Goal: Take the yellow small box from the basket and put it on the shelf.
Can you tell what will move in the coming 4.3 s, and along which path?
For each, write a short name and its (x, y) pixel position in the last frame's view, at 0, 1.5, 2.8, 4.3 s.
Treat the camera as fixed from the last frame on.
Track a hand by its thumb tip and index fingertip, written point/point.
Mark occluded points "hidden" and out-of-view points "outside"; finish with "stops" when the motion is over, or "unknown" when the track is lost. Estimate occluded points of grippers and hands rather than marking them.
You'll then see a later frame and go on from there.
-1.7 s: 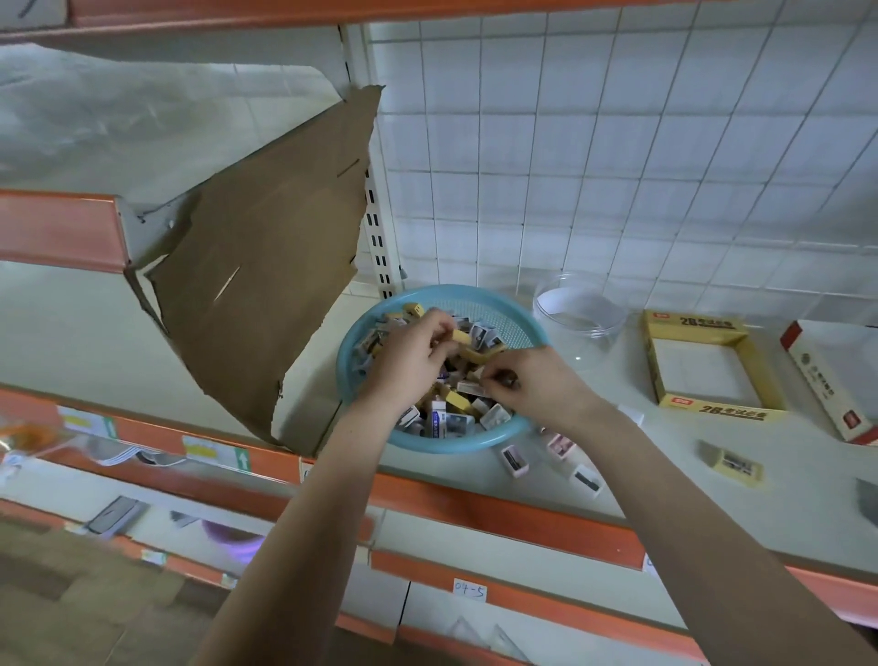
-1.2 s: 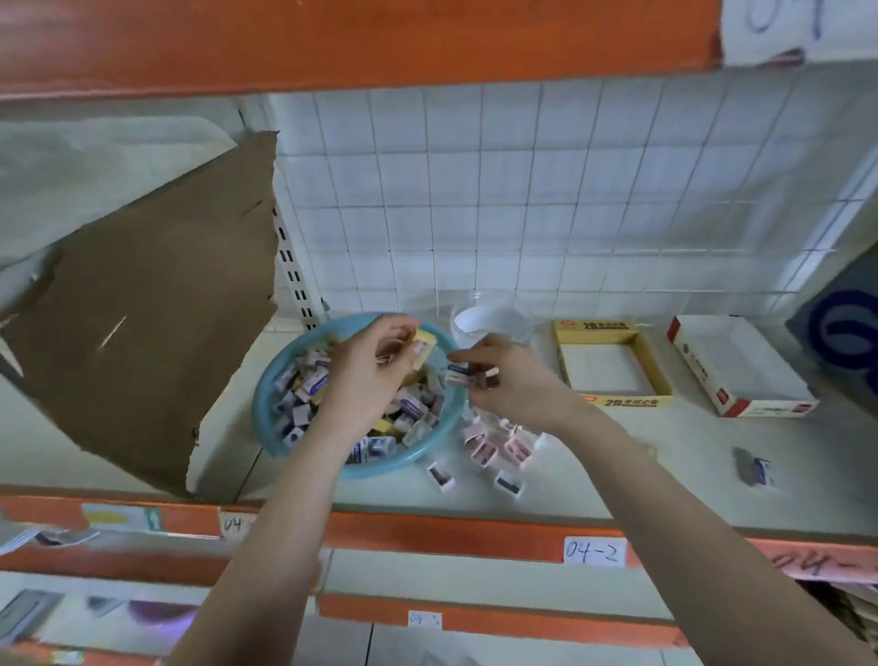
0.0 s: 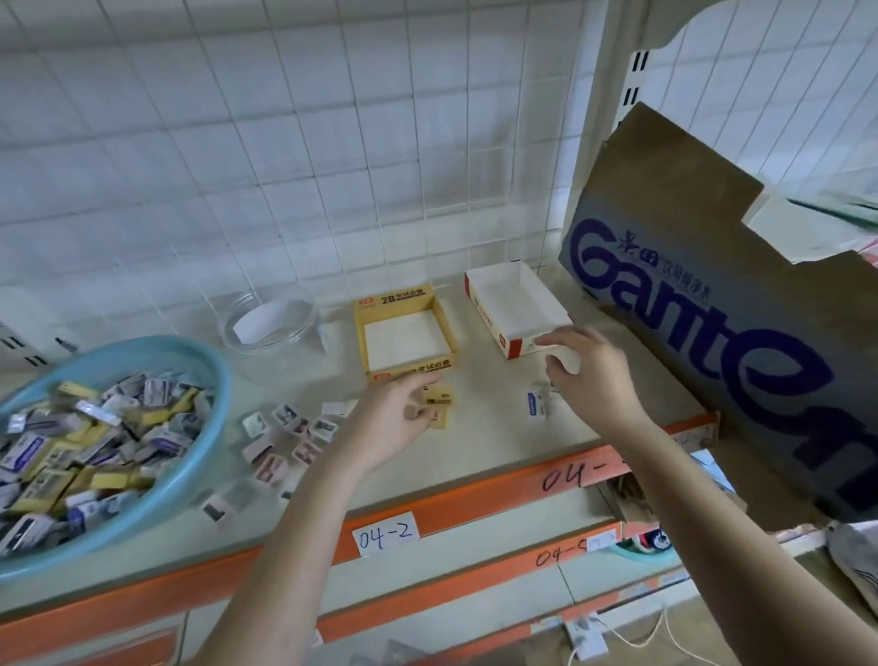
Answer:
white and blue eraser: hidden (53, 437) (286, 364) (525, 366)
white and blue eraser: hidden (78, 410) (373, 353) (583, 375)
left hand: (434, 408)/(444, 370) (46, 444)/(31, 427) (264, 362)/(255, 352) (537, 371)/(534, 348)
right hand: (554, 359)/(535, 342) (44, 421)/(29, 403) (362, 363)/(361, 349) (599, 365)/(589, 336)

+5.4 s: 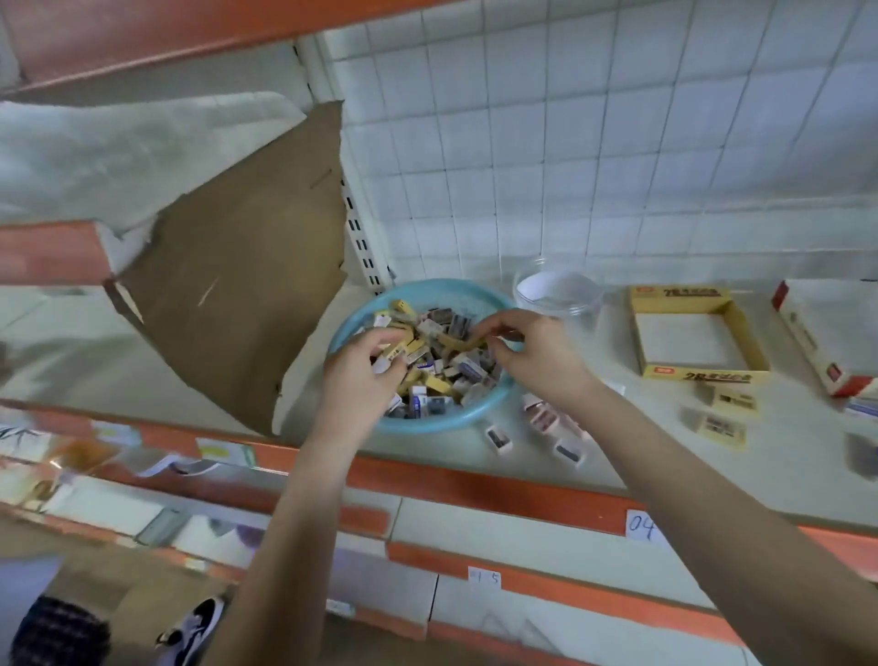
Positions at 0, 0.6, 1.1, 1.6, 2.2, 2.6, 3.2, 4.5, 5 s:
yellow small box: hidden (398, 341) (404, 346) (529, 323) (710, 421) (717, 427) stops
yellow small box: hidden (446, 339) (445, 342) (622, 294) (742, 398) (729, 398) stops
yellow small box: hidden hidden hidden hidden hidden hidden hidden (393, 371) (419, 344)
yellow small box: hidden hidden hidden hidden hidden hidden hidden (445, 326) (497, 326)
left hand: (403, 355)/(410, 335) (401, 349)/(397, 327) (403, 346)/(404, 332) (533, 323)/(535, 305) (708, 429)/(729, 401) (669, 407)/(684, 379) (407, 364)/(414, 339) (408, 386)/(410, 363) (433, 353)/(435, 336)
right hand: (494, 337)/(474, 332) (439, 342)/(443, 339) (438, 337)/(448, 334) (632, 304)/(626, 268) (769, 402)/(745, 361) (722, 366)/(690, 346) (542, 348)/(518, 339) (437, 334)/(438, 320) (486, 324)/(484, 311)

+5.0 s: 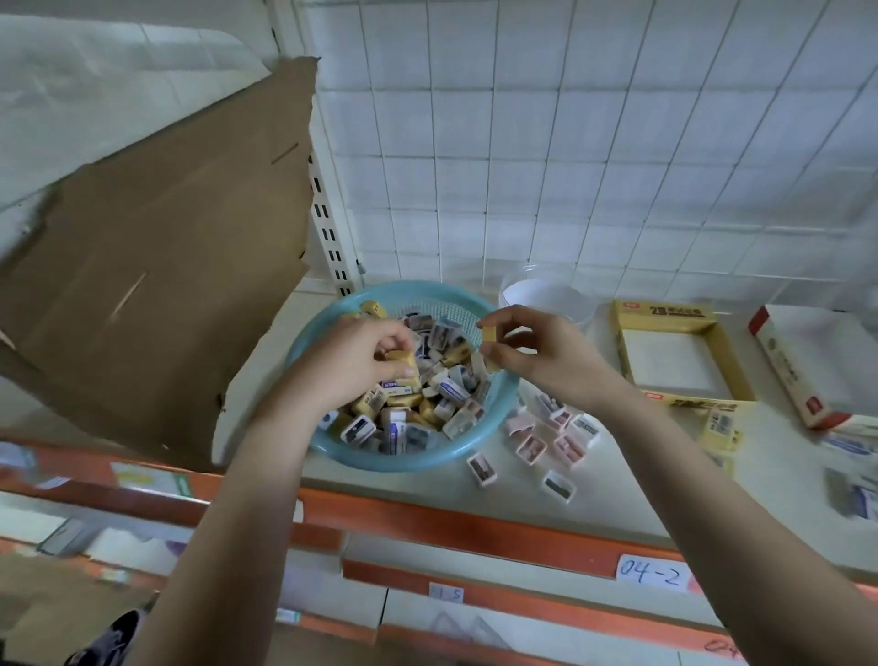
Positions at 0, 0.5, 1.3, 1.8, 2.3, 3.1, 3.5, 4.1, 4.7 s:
yellow small box: (399, 361) (566, 349) (685, 430) hidden hidden (681, 431) stops
yellow small box: (490, 345) (654, 359) (752, 488) stops
white and blue eraser: hidden hidden hidden hidden hidden (392, 338) (448, 327) (808, 373) outside
white and blue eraser: hidden hidden hidden hidden hidden (443, 378) (535, 344) outside outside
left hand: (415, 372)/(418, 352) (577, 350)/(600, 327) (698, 428)/(717, 411) (518, 398)/(535, 379) (379, 397)/(382, 369) (397, 344)/(401, 326) (453, 342)/(457, 300) (809, 386)/(831, 367) outside
right hand: (480, 343)/(477, 328) (654, 373)/(648, 338) (791, 445)/(765, 415) (606, 399)/(588, 385) (484, 374)/(450, 359) (448, 385)/(434, 370) (536, 357)/(524, 338) outside outside

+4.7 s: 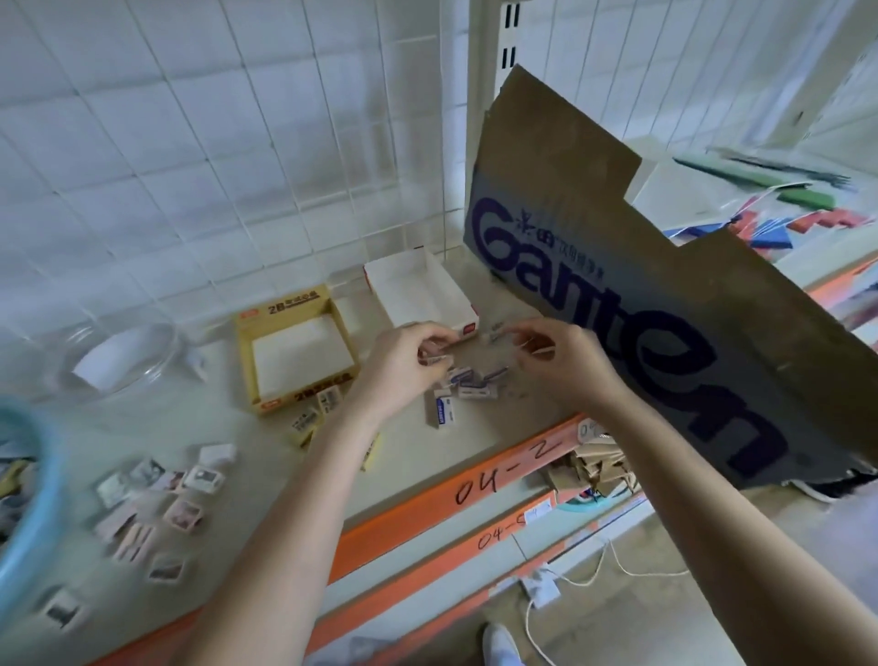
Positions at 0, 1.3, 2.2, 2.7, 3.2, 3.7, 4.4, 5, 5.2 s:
white and blue eraser: hidden hidden outside outside outside (78, 348) (454, 329) (433, 368) hidden
yellow small box: hidden hidden outside outside outside (201, 305) (301, 372) (369, 417) (369, 417)
left hand: (453, 359)/(459, 336) outside outside outside outside (119, 352)/(111, 321) (456, 344)/(468, 325) (390, 345)/(402, 320) (267, 365)/(278, 337)
right hand: (518, 352)/(503, 325) outside outside outside outside (182, 302)/(177, 296) (512, 357)/(499, 346) (470, 351)/(454, 333) (356, 359)/(338, 340)

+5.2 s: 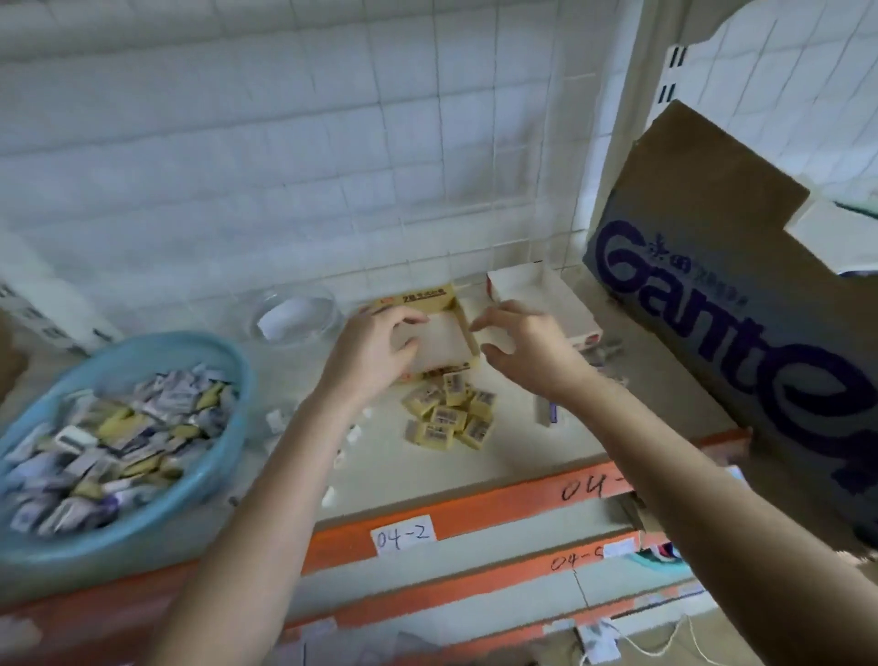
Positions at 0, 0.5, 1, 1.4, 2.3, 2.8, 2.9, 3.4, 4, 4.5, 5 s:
pink pencil sharpener: hidden hidden hidden hidden (143, 389) (141, 391) (141, 389) (148, 370) hidden hidden hidden
pale blue pencil sharpener: hidden hidden hidden (180, 385) (200, 357) (198, 366) (199, 365) (266, 344) (325, 448) stops
left hand: (410, 340)/(422, 318) (92, 459)/(93, 431) outside (99, 398)/(103, 372) (150, 389)/(143, 370) (149, 391)/(146, 375) (149, 390)/(149, 373) (155, 380)/(155, 355) (274, 430)/(272, 385) (125, 474)/(126, 435) (133, 392)/(136, 363)
right hand: (486, 347)/(471, 329) (236, 399)/(210, 387) (166, 395)/(143, 358) (152, 407)/(158, 379) (181, 362)/(187, 346) (171, 368)/(184, 353) (176, 367)/(185, 352) (272, 350)/(263, 336) (348, 391)/(323, 375) (244, 401)/(218, 391) (187, 371)/(164, 349)

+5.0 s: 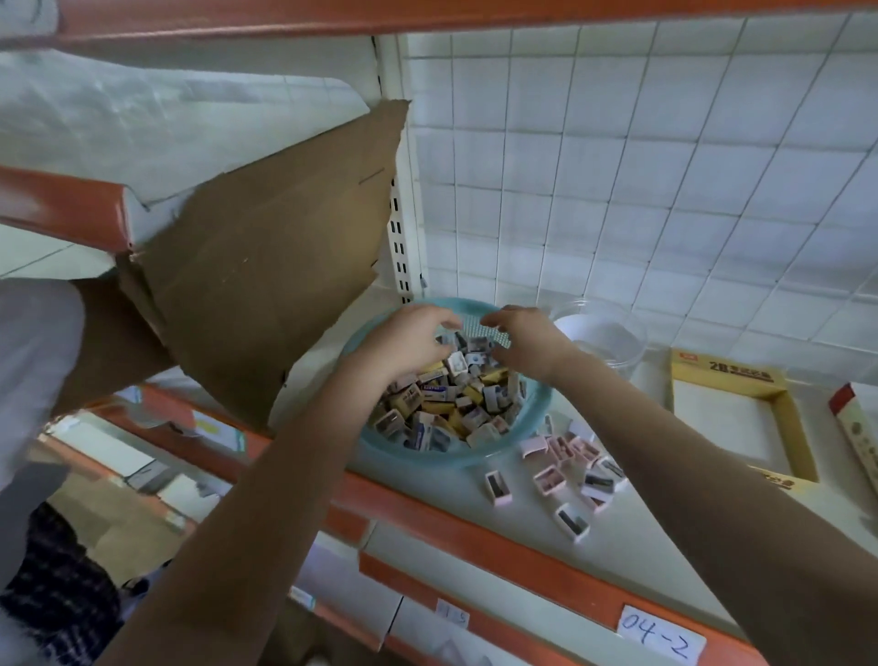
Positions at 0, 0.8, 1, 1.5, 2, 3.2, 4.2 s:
blue pencil sharpener: hidden (473, 356) (467, 335) (577, 388) (558, 444) stops
pale pink pencil sharpener: hidden (500, 314) (513, 306) (645, 373) (609, 443) hidden hidden
left hand: (455, 343)/(461, 319) (479, 355)/(474, 347) (472, 337)/(469, 328) (588, 410)/(606, 374) (575, 434)/(589, 384) (446, 336)/(440, 311) (436, 330)/(431, 307)
right hand: (494, 344)/(481, 316) (509, 324)/(512, 308) (524, 311)/(525, 299) (638, 377)/(635, 362) (639, 414)/(632, 393) (487, 346)/(470, 333) (472, 366)/(453, 367)

